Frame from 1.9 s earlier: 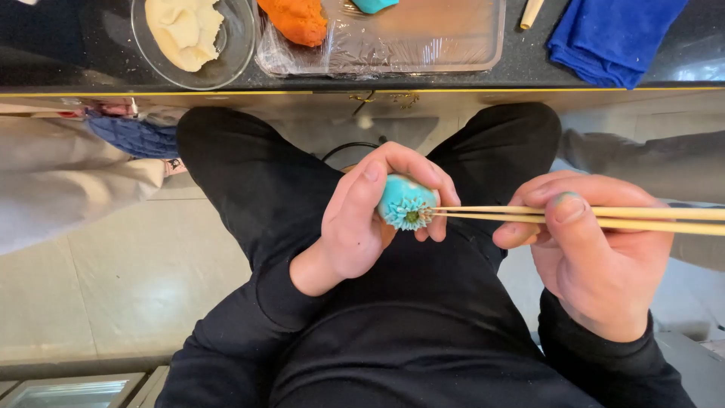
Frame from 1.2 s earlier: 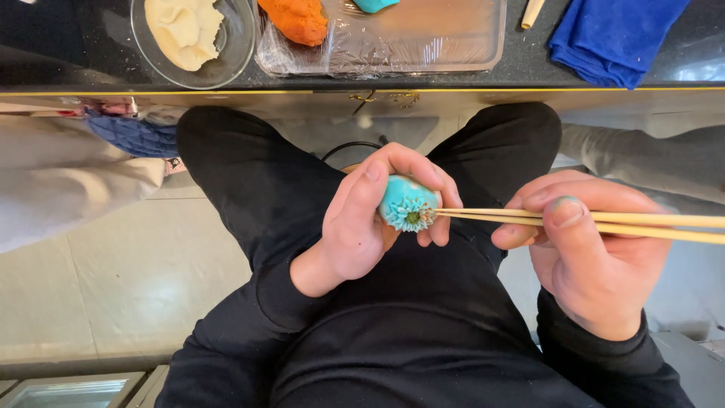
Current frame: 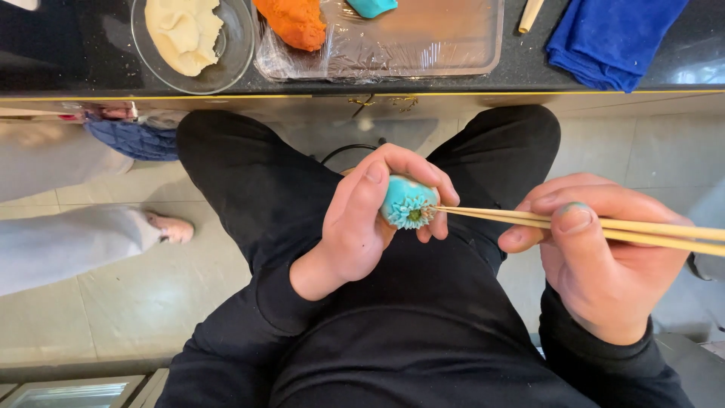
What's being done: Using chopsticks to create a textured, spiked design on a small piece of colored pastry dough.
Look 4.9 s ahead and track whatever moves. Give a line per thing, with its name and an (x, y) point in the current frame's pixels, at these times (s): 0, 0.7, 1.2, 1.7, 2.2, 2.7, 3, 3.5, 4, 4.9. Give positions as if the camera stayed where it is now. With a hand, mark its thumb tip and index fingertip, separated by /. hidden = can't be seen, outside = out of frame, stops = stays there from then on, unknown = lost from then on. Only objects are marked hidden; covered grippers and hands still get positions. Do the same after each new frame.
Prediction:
turquoise flower-shaped pastry: (409, 203) (399, 175) (432, 169) (444, 195) (418, 205) (439, 195) (414, 197) (429, 210) stops
pair of wooden chopsticks: (598, 228) (703, 111) outside (638, 204) (660, 194) (662, 244) (675, 226) (619, 282) (609, 285) (599, 275)
left hand: (384, 166)/(433, 185) (386, 131)/(428, 163) (420, 119)/(467, 159) (434, 139)/(495, 134) (400, 149)/(473, 144) (410, 155)/(473, 159) (389, 155)/(448, 145) (410, 149)/(471, 194) (402, 156)/(461, 196) (403, 153)/(462, 193)
right hand: (567, 205)/(549, 207) (698, 79)/(690, 82) outside/(724, 84) (555, 166)/(548, 163) (652, 168)/(633, 155) (696, 233)/(652, 217) (711, 213)/(663, 196) (648, 289)/(616, 255) (630, 294)/(596, 260) (615, 280)/(589, 249)

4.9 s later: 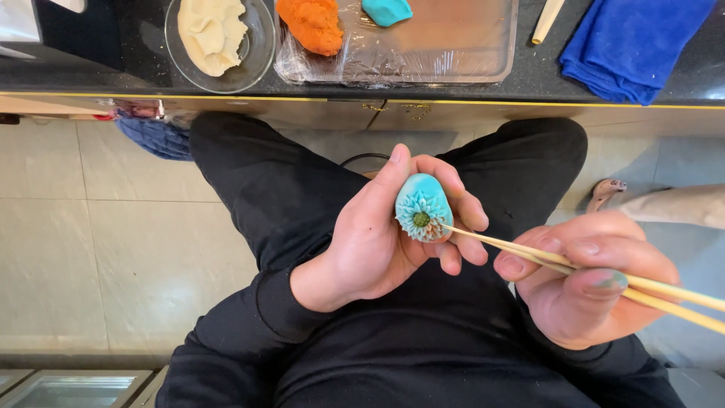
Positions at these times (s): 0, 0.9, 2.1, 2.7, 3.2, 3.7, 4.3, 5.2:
turquoise flower-shaped pastry: (424, 209) (421, 208) (408, 196) (408, 192) (406, 194) (407, 196) (412, 197) (409, 189)
pair of wooden chopsticks: (597, 275) (597, 269) (596, 228) (592, 223) stops
left hand: (406, 151)/(462, 191) (401, 150)/(459, 193) (369, 151)/(429, 173) (371, 150)/(428, 165) (365, 150)/(426, 170) (366, 153)/(427, 173) (369, 152)/(431, 173) (369, 147)/(427, 163)
right hand: (611, 279)/(588, 250) (598, 265)/(575, 244) (575, 208)/(543, 206) (568, 201)/(536, 204) (557, 199)/(533, 201) (548, 193)/(529, 200) (551, 196)/(523, 205) (565, 194)/(538, 202)

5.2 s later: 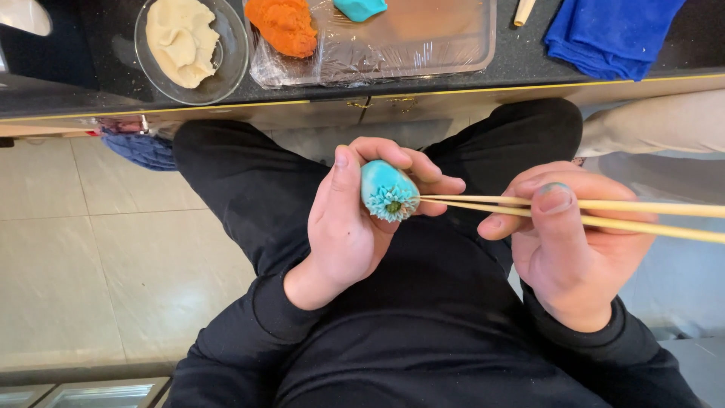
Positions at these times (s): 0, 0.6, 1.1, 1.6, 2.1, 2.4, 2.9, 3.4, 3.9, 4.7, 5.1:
turquoise flower-shaped pastry: (390, 192) (391, 175) (380, 161) (384, 161) (385, 160) (384, 159) (370, 160) (367, 166) (365, 167) (368, 167) (371, 170)
pair of wooden chopsticks: (580, 211) (570, 236) (537, 239) (530, 236) (528, 232) (530, 231) (545, 206) (531, 199) (525, 199) (524, 200) (533, 216)
left hand: (345, 152)/(406, 164) (358, 136)/(413, 149) (334, 134)/(393, 133) (347, 136)/(398, 133) (347, 136)/(398, 133) (345, 134)/(396, 131) (331, 134)/(373, 130) (322, 145)/(366, 136) (321, 147)/(365, 138) (323, 148)/(365, 136) (326, 151)/(369, 140)
right hand: (551, 185)/(525, 194) (561, 222)/(534, 209) (527, 226)/(513, 209) (520, 223)/(508, 204) (513, 219)/(501, 201) (515, 216)/(500, 201) (537, 185)/(513, 180) (526, 180)/(502, 172) (519, 178)/(495, 171) (513, 177)/(489, 174) (514, 186)/(481, 207)

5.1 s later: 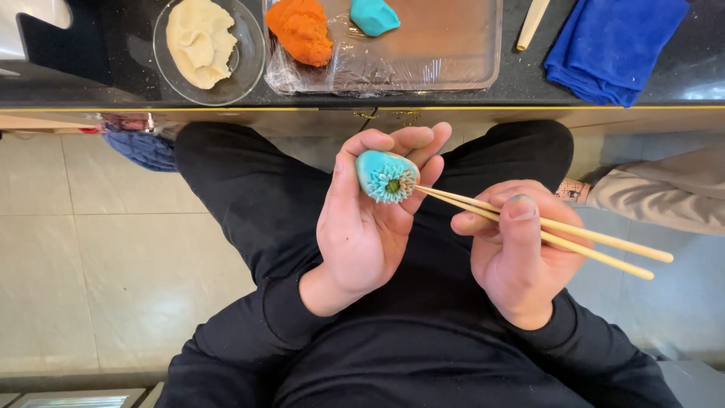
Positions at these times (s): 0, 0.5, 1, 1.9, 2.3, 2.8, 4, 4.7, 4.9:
turquoise flower-shaped pastry: (387, 177) (387, 173) (389, 173) (402, 183) (397, 184) (396, 184) (396, 189) (381, 188) (378, 190)
pair of wooden chopsticks: (539, 228) (538, 229) (541, 232) (561, 246) (548, 258) (546, 256) (543, 258) (562, 228) (556, 227)
left hand: (346, 156)/(388, 148) (344, 155)/(387, 144) (348, 146)/(394, 144) (377, 148)/(425, 156) (372, 146)/(420, 158) (371, 147)/(418, 158) (371, 149)/(418, 161) (343, 148)/(392, 164) (338, 150)/(385, 164)
right hand: (522, 198)/(489, 218) (515, 205)/(500, 200) (519, 207)/(501, 200) (561, 230)/(536, 216) (526, 242)/(507, 222) (524, 243)/(506, 221) (518, 239)/(500, 223) (536, 205)/(517, 206) (532, 205)/(510, 202)

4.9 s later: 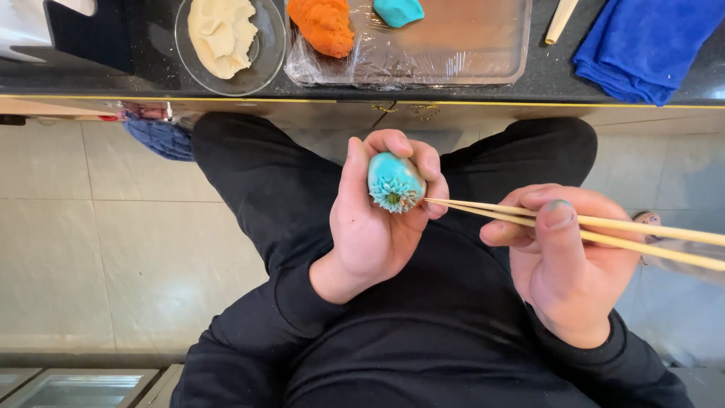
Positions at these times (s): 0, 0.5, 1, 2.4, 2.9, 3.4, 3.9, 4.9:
turquoise flower-shaped pastry: (395, 184) (397, 183) (396, 181) (400, 183) (402, 187) (400, 184) (399, 181) (411, 157)
pair of wooden chopsticks: (580, 228) (572, 223) (566, 221) (560, 217) (567, 222) (567, 221) (571, 219) (557, 237)
left hand: (356, 142)/(404, 158) (354, 145)/(405, 155) (353, 142)/(404, 155) (358, 142)/(409, 157) (358, 146)/(412, 158) (353, 145)/(408, 157) (351, 142)/(407, 153) (379, 129)/(426, 132)
right hand: (555, 204)/(531, 200) (550, 202)/(526, 197) (539, 200)/(518, 194) (534, 193)/(509, 198) (538, 196)/(512, 201) (540, 194)/(515, 205) (546, 193)/(523, 200) (538, 215)/(522, 201)

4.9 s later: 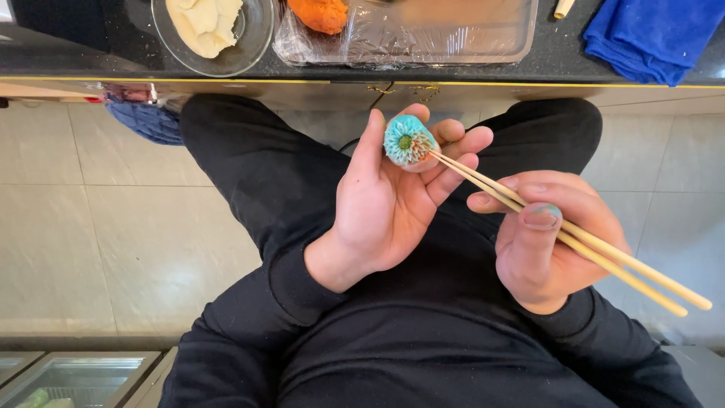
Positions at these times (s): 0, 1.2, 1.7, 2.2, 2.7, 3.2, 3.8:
pair of wooden chopsticks: (564, 230) (580, 223) (565, 206) (562, 205) (564, 211) (571, 224) (581, 214)
left hand: (376, 113)/(426, 116) (378, 115)/(422, 120) (369, 116)/(415, 118) (368, 117)/(413, 119) (360, 121)/(410, 119) (360, 122)/(409, 118) (357, 118)/(405, 114)
right hand: (545, 207)/(528, 190) (566, 195)/(544, 186) (554, 183)/(528, 179) (547, 179)/(520, 176) (547, 182)/(519, 193) (544, 190)/(521, 198) (568, 186)/(539, 182)

